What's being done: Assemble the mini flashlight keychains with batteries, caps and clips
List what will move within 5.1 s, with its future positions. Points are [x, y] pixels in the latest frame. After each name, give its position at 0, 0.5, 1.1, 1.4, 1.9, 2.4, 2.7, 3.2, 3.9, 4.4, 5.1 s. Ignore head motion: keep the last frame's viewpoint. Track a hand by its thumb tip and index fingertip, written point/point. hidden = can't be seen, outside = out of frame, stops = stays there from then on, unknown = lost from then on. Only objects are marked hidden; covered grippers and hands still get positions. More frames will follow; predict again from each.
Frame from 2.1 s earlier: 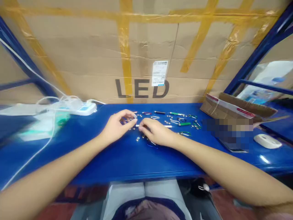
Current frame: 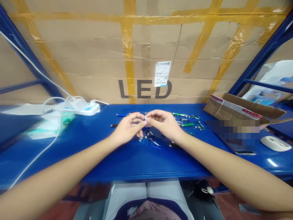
silver button battery: [146, 137] [146, 137] [146, 137] [146, 137] [146, 136] [146, 125] [149, 120] [148, 120] [149, 116] [146, 120] [146, 121]
right hand: [146, 119]/[145, 117] [146, 124]/[142, 118] [149, 127]/[148, 125] [148, 138]/[146, 135] [149, 135]/[147, 137] [147, 126]/[146, 126] [147, 120]/[149, 119] [148, 118]/[149, 117] [148, 118]/[149, 114] [147, 125]/[144, 120] [148, 124]/[146, 114]

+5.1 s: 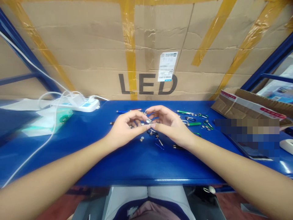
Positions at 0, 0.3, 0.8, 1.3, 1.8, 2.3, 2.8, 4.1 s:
blue mini flashlight body: [143, 121] [140, 116] [139, 115] [141, 118] [141, 117] [141, 117] [141, 117] [142, 124]
silver button battery: [141, 140] [141, 140] [141, 140] hidden hidden hidden [146, 133] [149, 122]
left hand: [151, 127]/[147, 121] [147, 119]/[141, 115] [147, 119]/[141, 115] [148, 122]/[143, 117] [148, 122]/[143, 116] [148, 122]/[143, 116] [147, 121]/[142, 116] [149, 128]/[147, 123]
right hand: [151, 124]/[148, 112] [148, 135]/[145, 133] [144, 140]/[143, 141] [146, 140]/[145, 140] [145, 139]/[143, 135] [145, 138]/[145, 137] [147, 131]/[147, 133] [148, 123]/[150, 119]

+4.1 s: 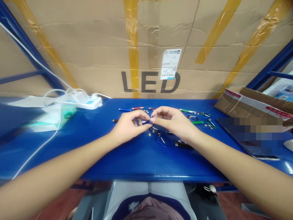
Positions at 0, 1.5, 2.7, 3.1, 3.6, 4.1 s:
silver button battery: [150, 134] [149, 131] [153, 117] [152, 115] [151, 118] hidden
left hand: [151, 125]/[149, 121] [150, 120]/[145, 116] [151, 121]/[147, 117] [153, 123]/[149, 119] [153, 125]/[151, 119] [153, 122]/[149, 117]
right hand: [150, 120]/[152, 116] [150, 130]/[150, 133] [153, 115]/[154, 115] [153, 115]/[153, 112] [149, 120]/[150, 116] [155, 115]/[153, 113]

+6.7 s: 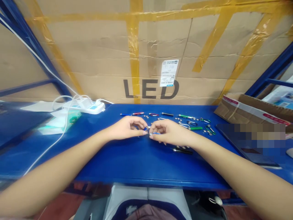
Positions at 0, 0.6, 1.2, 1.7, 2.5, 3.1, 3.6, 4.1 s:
blue mini flashlight body: [144, 129] [143, 138] [142, 139] [142, 137] [144, 128] stops
blue carabiner clip with end cap: [155, 134] [155, 141] [151, 139] [152, 140] [153, 133] [153, 130] [153, 127] [152, 131]
left hand: [146, 135]/[148, 129] [144, 144]/[145, 138] [143, 144]/[145, 140] [144, 142]/[145, 138] [148, 130]/[147, 127] [150, 130]/[149, 126] [150, 127]/[150, 126] [151, 128]/[152, 130]
right hand: [150, 139]/[151, 136] [151, 145]/[151, 142] [150, 140]/[146, 140] [152, 136]/[147, 137] [150, 130]/[152, 132] [150, 126]/[153, 124] [151, 123]/[149, 124] [150, 126]/[150, 127]

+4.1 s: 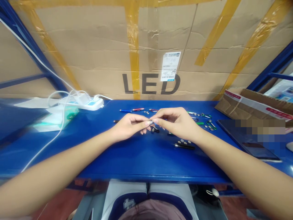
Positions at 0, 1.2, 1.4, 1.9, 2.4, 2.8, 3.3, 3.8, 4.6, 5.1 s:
blue carabiner clip with end cap: [155, 125] [160, 124] [158, 123] [157, 121] [156, 121] [156, 119] [155, 116] [159, 116] [160, 124] [158, 124]
left hand: [153, 123]/[154, 126] [152, 125]/[152, 122] [152, 123]/[153, 120] [152, 125]/[154, 117] [152, 122]/[153, 118] [152, 120]/[152, 116] [150, 120]/[151, 116] [152, 122]/[152, 118] [153, 128]/[154, 126] [152, 128]/[154, 126]
right hand: [152, 121]/[152, 122] [151, 114]/[154, 114] [151, 116]/[154, 117] [153, 117]/[157, 115] [152, 117]/[154, 116] [151, 125]/[152, 118] [154, 115]/[155, 124] [151, 117]/[159, 125] [154, 125]/[158, 131] [154, 125]/[155, 132]

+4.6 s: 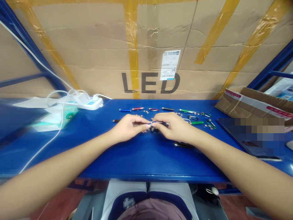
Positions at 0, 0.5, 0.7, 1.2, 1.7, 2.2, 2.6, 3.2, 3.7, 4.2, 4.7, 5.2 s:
blue mini flashlight body: [147, 124] [146, 124] [147, 125] [147, 124] [147, 125] [145, 122] [143, 122] [142, 124] [144, 125] [143, 123] [142, 125] [135, 127]
blue carabiner clip with end cap: [160, 123] [158, 124] [155, 125] [155, 124] [154, 126] [157, 119] [159, 119] [156, 123] [154, 123] [155, 122] [155, 123] [149, 128]
left hand: [152, 127]/[153, 125] [152, 127]/[153, 125] [152, 127]/[154, 127] [152, 123]/[148, 131] [153, 124]/[149, 131] [151, 121]/[150, 127] [151, 123]/[151, 122] [151, 127]/[151, 126] [149, 127]/[151, 125] [152, 123]/[150, 124] [151, 126]/[150, 126] [140, 131]/[141, 130]
right hand: [154, 124]/[157, 130] [153, 125]/[154, 131] [156, 125]/[157, 132] [158, 124]/[154, 130] [156, 126]/[156, 133] [152, 121]/[156, 129] [152, 118]/[156, 127] [156, 125]/[155, 131] [149, 122]/[157, 131] [152, 121]/[155, 127] [150, 122]/[156, 130] [152, 130]/[150, 131]

